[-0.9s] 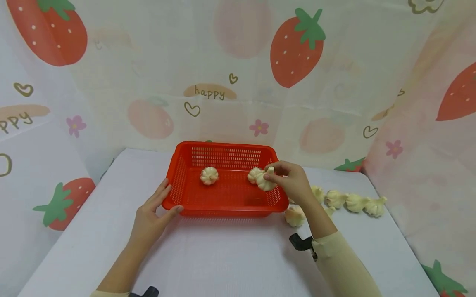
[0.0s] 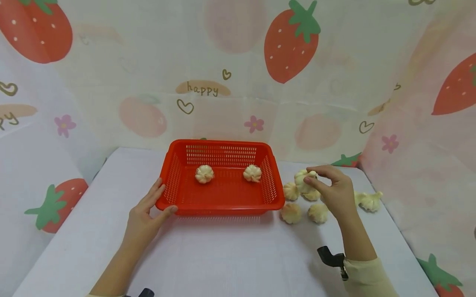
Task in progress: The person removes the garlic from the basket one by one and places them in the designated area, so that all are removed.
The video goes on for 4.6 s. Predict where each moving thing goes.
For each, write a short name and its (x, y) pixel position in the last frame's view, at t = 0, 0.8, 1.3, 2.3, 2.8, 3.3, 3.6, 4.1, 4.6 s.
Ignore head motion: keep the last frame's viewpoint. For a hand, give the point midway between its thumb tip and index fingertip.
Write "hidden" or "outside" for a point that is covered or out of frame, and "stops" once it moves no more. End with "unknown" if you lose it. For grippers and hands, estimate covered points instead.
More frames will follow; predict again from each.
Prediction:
white garlic bulb: (304, 181) (340, 196) (352, 201) (340, 210) stops
right hand: (298, 173) (335, 184) (342, 192) (337, 201) (335, 204) (335, 206) (335, 207) (336, 207) (339, 197)

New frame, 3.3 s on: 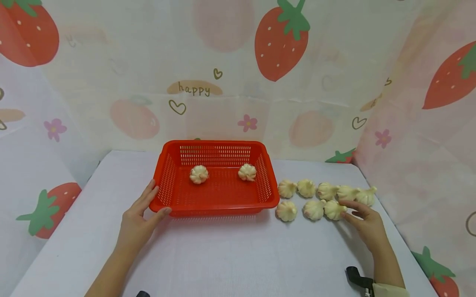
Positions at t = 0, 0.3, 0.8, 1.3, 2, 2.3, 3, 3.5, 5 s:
right hand: (330, 202) (330, 204) (331, 203) (334, 193) (315, 158) (292, 140) (228, 131) (208, 143) (195, 165)

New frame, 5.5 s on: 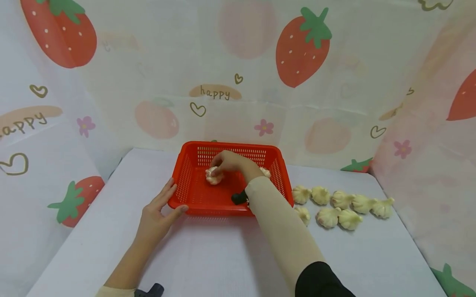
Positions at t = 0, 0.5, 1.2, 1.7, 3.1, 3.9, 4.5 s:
white garlic bulb: (213, 176) (212, 177) (214, 179) (214, 177) (216, 157) (235, 158) (270, 172)
right hand: (210, 170) (209, 173) (202, 176) (206, 177) (212, 149) (236, 150) (274, 166)

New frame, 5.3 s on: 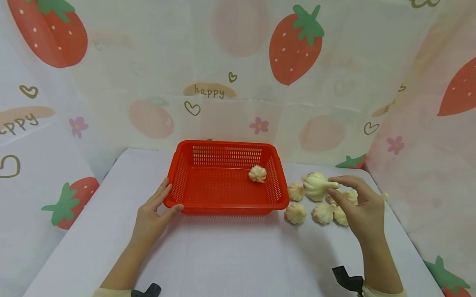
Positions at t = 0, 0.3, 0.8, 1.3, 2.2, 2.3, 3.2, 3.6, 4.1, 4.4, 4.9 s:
white garlic bulb: (316, 186) (338, 191) (359, 198) (371, 204) (369, 214) (369, 215) (367, 219) stops
right hand: (321, 184) (342, 189) (363, 196) (373, 199) (369, 208) (369, 209) (366, 212) (366, 212) (368, 214) (369, 213) (372, 213)

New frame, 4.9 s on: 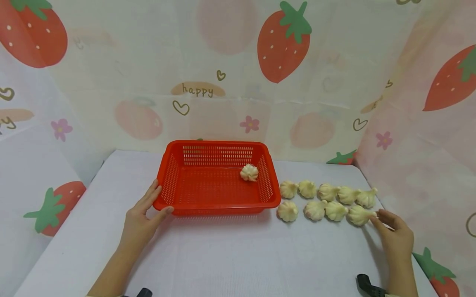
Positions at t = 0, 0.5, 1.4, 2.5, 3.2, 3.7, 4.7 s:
right hand: (363, 208) (368, 205) (321, 152) (245, 145) (240, 157) (241, 166) (241, 168)

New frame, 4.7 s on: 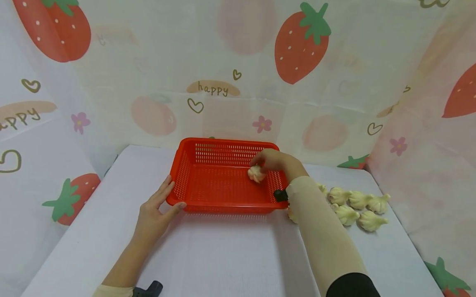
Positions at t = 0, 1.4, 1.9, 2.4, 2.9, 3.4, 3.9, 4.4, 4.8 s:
white garlic bulb: (256, 173) (257, 176) (247, 173) (249, 174) (248, 174) (244, 174) (243, 172) (236, 171) (234, 169)
right hand: (251, 167) (251, 172) (239, 170) (243, 171) (243, 173) (244, 172) (243, 171) (240, 169) (238, 164)

